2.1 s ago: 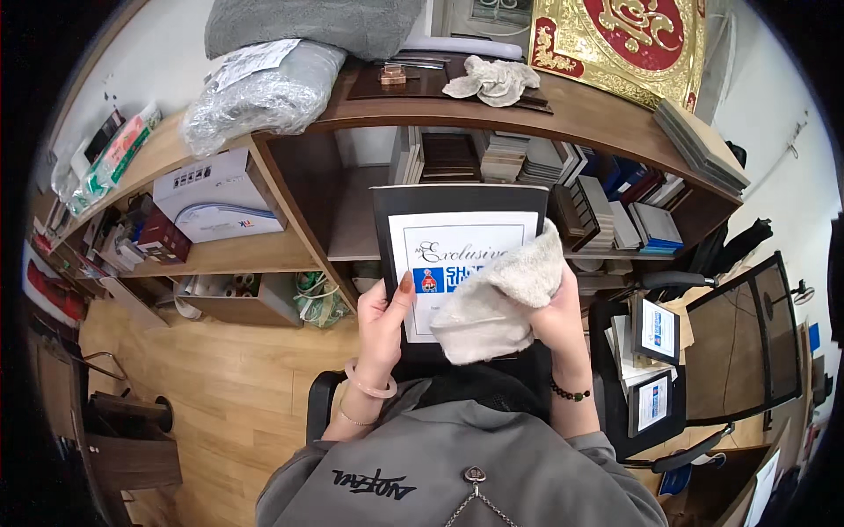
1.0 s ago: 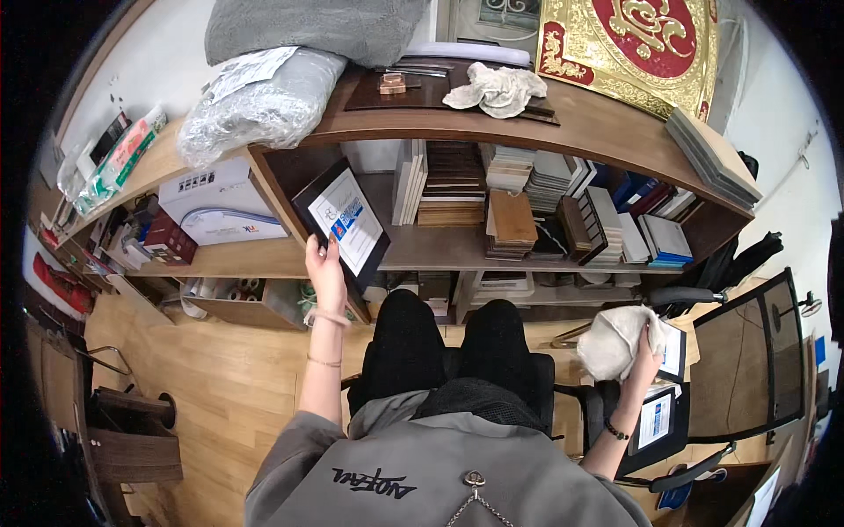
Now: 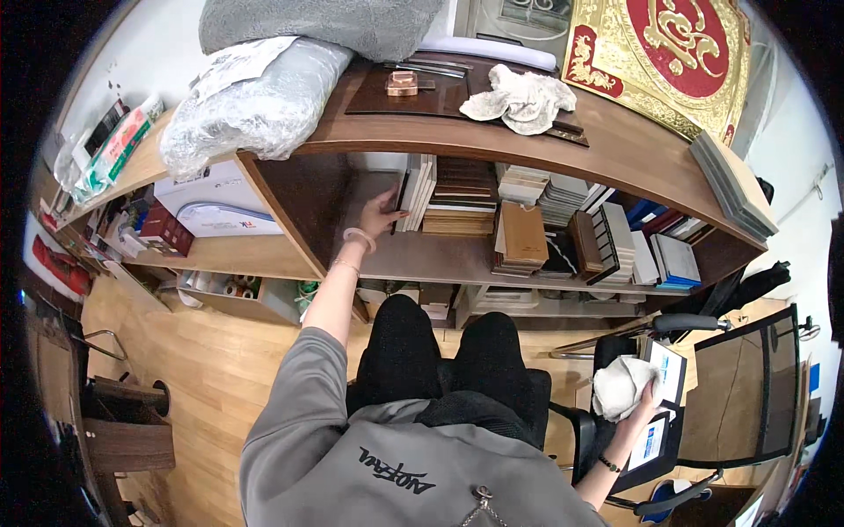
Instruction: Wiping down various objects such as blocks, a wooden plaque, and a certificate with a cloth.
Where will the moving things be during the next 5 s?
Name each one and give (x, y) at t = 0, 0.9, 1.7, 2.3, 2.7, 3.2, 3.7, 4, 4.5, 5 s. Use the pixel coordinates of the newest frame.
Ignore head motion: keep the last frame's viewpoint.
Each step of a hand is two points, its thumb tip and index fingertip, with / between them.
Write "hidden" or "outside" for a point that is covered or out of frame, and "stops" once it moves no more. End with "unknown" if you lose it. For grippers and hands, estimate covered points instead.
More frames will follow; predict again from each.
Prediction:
black sample board with white label: (667, 374) (665, 372) (662, 367) (665, 369) (662, 368) (665, 370) (665, 370) (664, 372) (668, 368) (522, 331)
white wiping cloth: (622, 387) (611, 411) (624, 385) (616, 398) (613, 400) (613, 402) (611, 401) (611, 403) (624, 404) (554, 446)
left hand: (405, 212)/(398, 187) (363, 271)/(362, 256) outside outside outside/(123, 502) outside outside outside outside (453, 321)/(501, 324)
right hand: (651, 377)/(650, 369) (653, 393)/(644, 387) (640, 383)/(624, 374) (642, 386)/(625, 378) (645, 384)/(628, 376) (647, 386)/(631, 377) (646, 386)/(628, 378) (646, 387)/(629, 379) (658, 392)/(645, 382) (576, 396)/(560, 386)

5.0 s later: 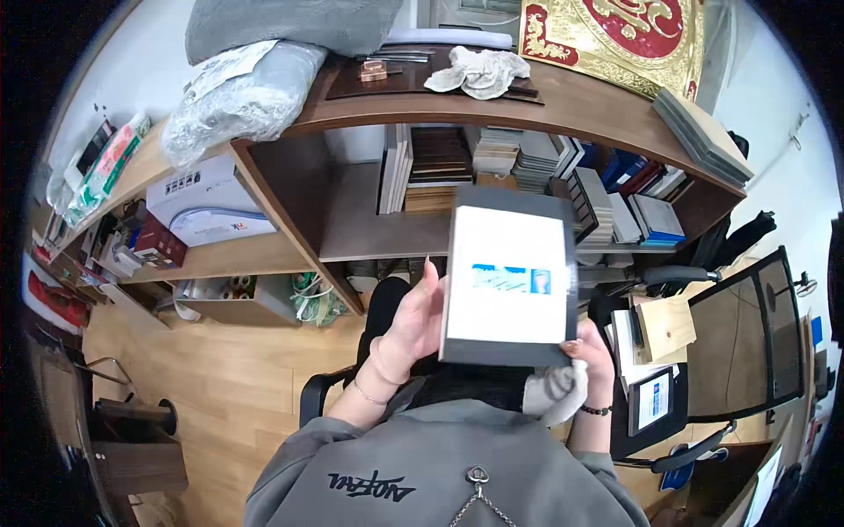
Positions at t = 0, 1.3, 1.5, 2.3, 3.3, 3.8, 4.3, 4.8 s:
black sample board with white label: (509, 277) (444, 294) (437, 293) (416, 287) (414, 287) (418, 291) (416, 294) (410, 286)
white wiping cloth: (557, 393) (458, 290) (434, 321) (413, 322) (412, 333) (415, 333) (421, 339) (411, 330)
left hand: (442, 268)/(488, 273) (423, 362)/(442, 288) (420, 342)/(434, 285) (360, 310)/(396, 277) (364, 325)/(395, 284) (368, 324)/(401, 283) (371, 330)/(406, 287) unknown
right hand: (571, 338)/(554, 331) (468, 283)/(468, 228) (451, 312)/(441, 249) (635, 519)/(600, 494) (675, 454)/(615, 431) (689, 493)/(668, 457) outside/(695, 498) outside

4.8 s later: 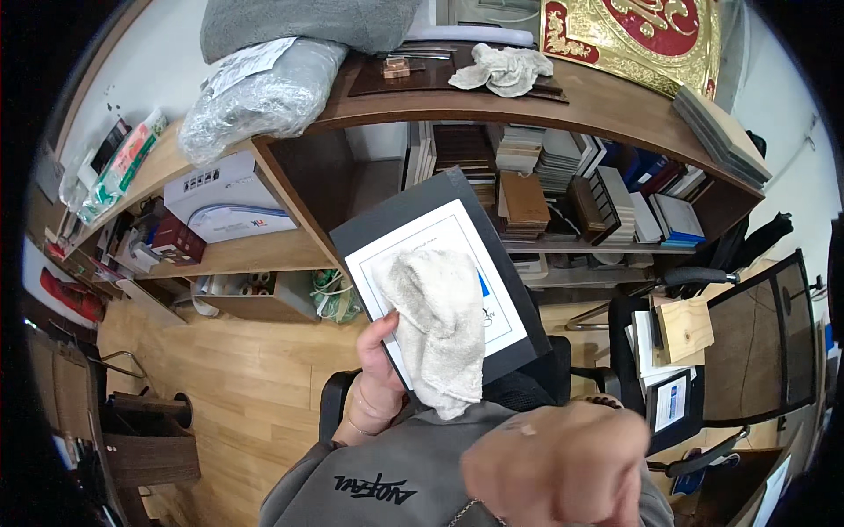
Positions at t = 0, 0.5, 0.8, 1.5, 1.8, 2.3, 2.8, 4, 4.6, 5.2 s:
black sample board with white label: (430, 284) (423, 276) (416, 273) (342, 281) (394, 261) (482, 261) (505, 252) (449, 257) (456, 262) (464, 267)
white wiping cloth: (431, 329) (419, 318) (416, 299) (455, 311) (518, 298) (602, 236) (563, 298) (518, 258) (457, 318) (533, 224)
right hand: outside (427, 332)/(426, 264) (438, 303)/(438, 238) (442, 297)/(427, 281) (503, 266)/(486, 257) (598, 225)/(575, 206) (571, 249)/(555, 233) (511, 256)/(519, 204) (458, 349)/(441, 311) (510, 220)/(544, 156)

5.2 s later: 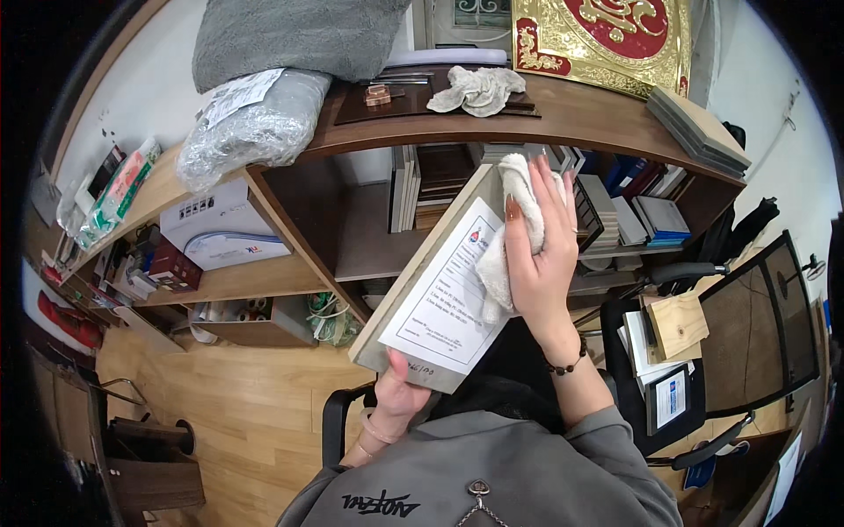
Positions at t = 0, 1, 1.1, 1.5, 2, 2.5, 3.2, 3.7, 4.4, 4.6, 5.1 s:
black sample board with white label: (451, 283) (441, 314) (403, 293) (356, 208) (379, 193) (385, 199) stops
black sample board with white label: (669, 398) (669, 398) (669, 398) (669, 398) (669, 398) (669, 398) (669, 398) (669, 398) (669, 398) (671, 395) (688, 378)
white wiping cloth: (512, 237) (518, 314) (541, 307) (627, 358) (622, 359) (622, 360) (618, 360) (612, 362) (638, 416) (638, 413) (667, 391)
left hand: (389, 359)/(407, 309) (389, 294)/(406, 293) (359, 280)/(369, 275) (346, 213)/(333, 211) (385, 192)/(371, 179) (391, 174)/(380, 168) (392, 158)/(390, 166) (389, 171)/(385, 170) (319, 267)/(315, 255) (343, 267)/(342, 253) (414, 296)/(416, 280)
right hand: (490, 235)/(517, 173) (505, 298)/(502, 284) (542, 286)/(532, 276) (638, 337)/(624, 327) (638, 340)/(627, 334) (633, 344)/(627, 336) (633, 344)/(621, 339) (626, 339)/(618, 338) (661, 412)/(656, 407) (662, 406)/(657, 401) (686, 390)/(680, 381)

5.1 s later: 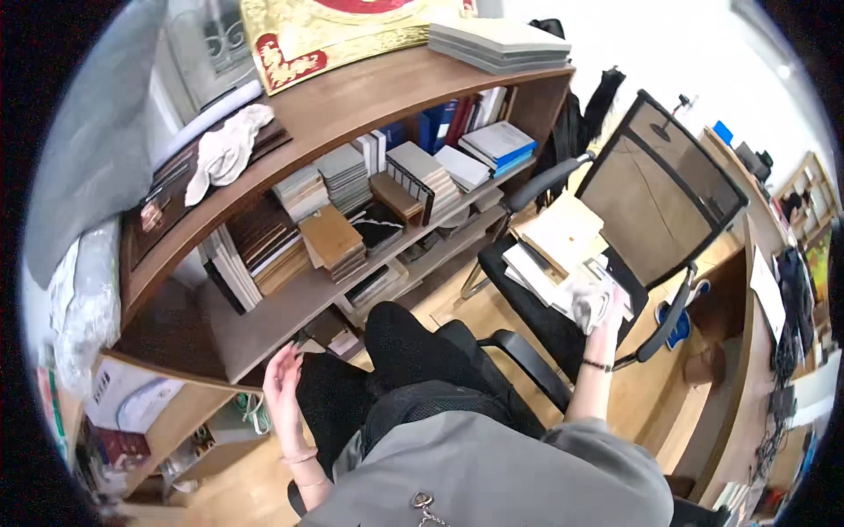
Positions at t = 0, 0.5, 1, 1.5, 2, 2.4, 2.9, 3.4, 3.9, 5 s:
black sample board with white label: (607, 283) (339, 330) (284, 356) (299, 373) (286, 362) (268, 369) (270, 370) (301, 371) (315, 366) (263, 375)
white wiping cloth: (592, 304) (439, 387) (366, 299) (249, 299) (276, 395) (294, 413) (297, 348) (314, 334) (286, 312) (290, 309)
left hand: (289, 362)/(285, 343) (308, 355)/(333, 317) (277, 396)/(293, 353) (294, 407)/(305, 364) (275, 413)/(283, 364) (258, 411)/(268, 361) (258, 412)/(270, 363) (268, 388)/(283, 351) (293, 394)/(303, 355) (245, 419)/(261, 364)
right hand: (612, 294)/(600, 288) (416, 335)/(406, 344) (385, 255)/(365, 222) (275, 349)/(231, 316) (299, 393)/(253, 376) (314, 399)/(267, 382) (325, 390)/(280, 367) (303, 334)/(285, 300) (311, 343)/(277, 297) (326, 348)/(289, 336)

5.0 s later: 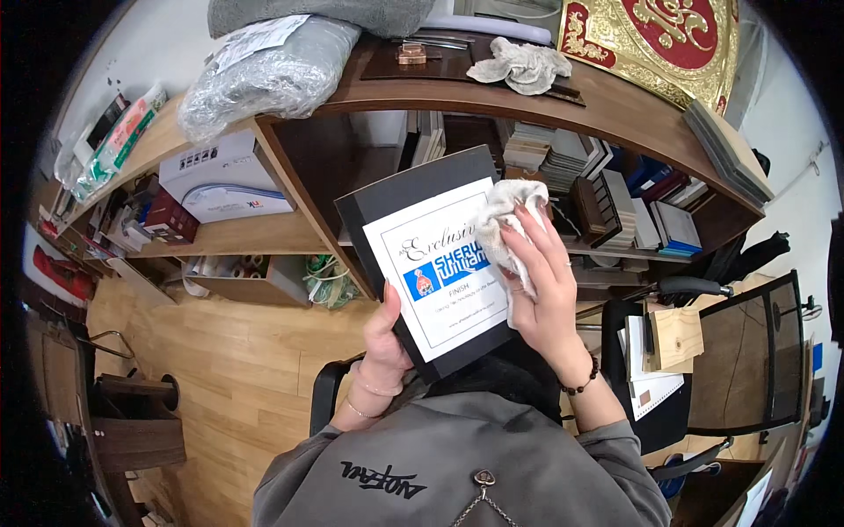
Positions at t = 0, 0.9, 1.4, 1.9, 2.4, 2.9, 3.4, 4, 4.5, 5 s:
black sample board with white label: (442, 263) (396, 237) (448, 252) (441, 259) (466, 294) (434, 265) (439, 280) (472, 266) (465, 247) (475, 270)
white wiping cloth: (508, 231) (441, 316) (434, 309) (590, 256) (537, 212) (528, 237) (533, 214) (564, 252) (506, 289) (524, 365)
left hand: (383, 288)/(426, 252) (347, 274)/(387, 233) (402, 299)/(427, 268) (398, 263)/(427, 246) (416, 285)/(456, 277) (415, 300)/(419, 264) (453, 305)/(447, 271) (442, 309)/(457, 264) (438, 317)/(455, 275) (449, 299)/(479, 274)
right hand: (506, 283)/(493, 250) (473, 335)/(452, 322) (464, 332)/(442, 328) (581, 301)/(584, 280) (554, 285)/(546, 241) (551, 285)/(530, 260) (522, 286)/(503, 259) (585, 264)/(619, 217) (499, 339)/(508, 285) (531, 292)/(519, 263)

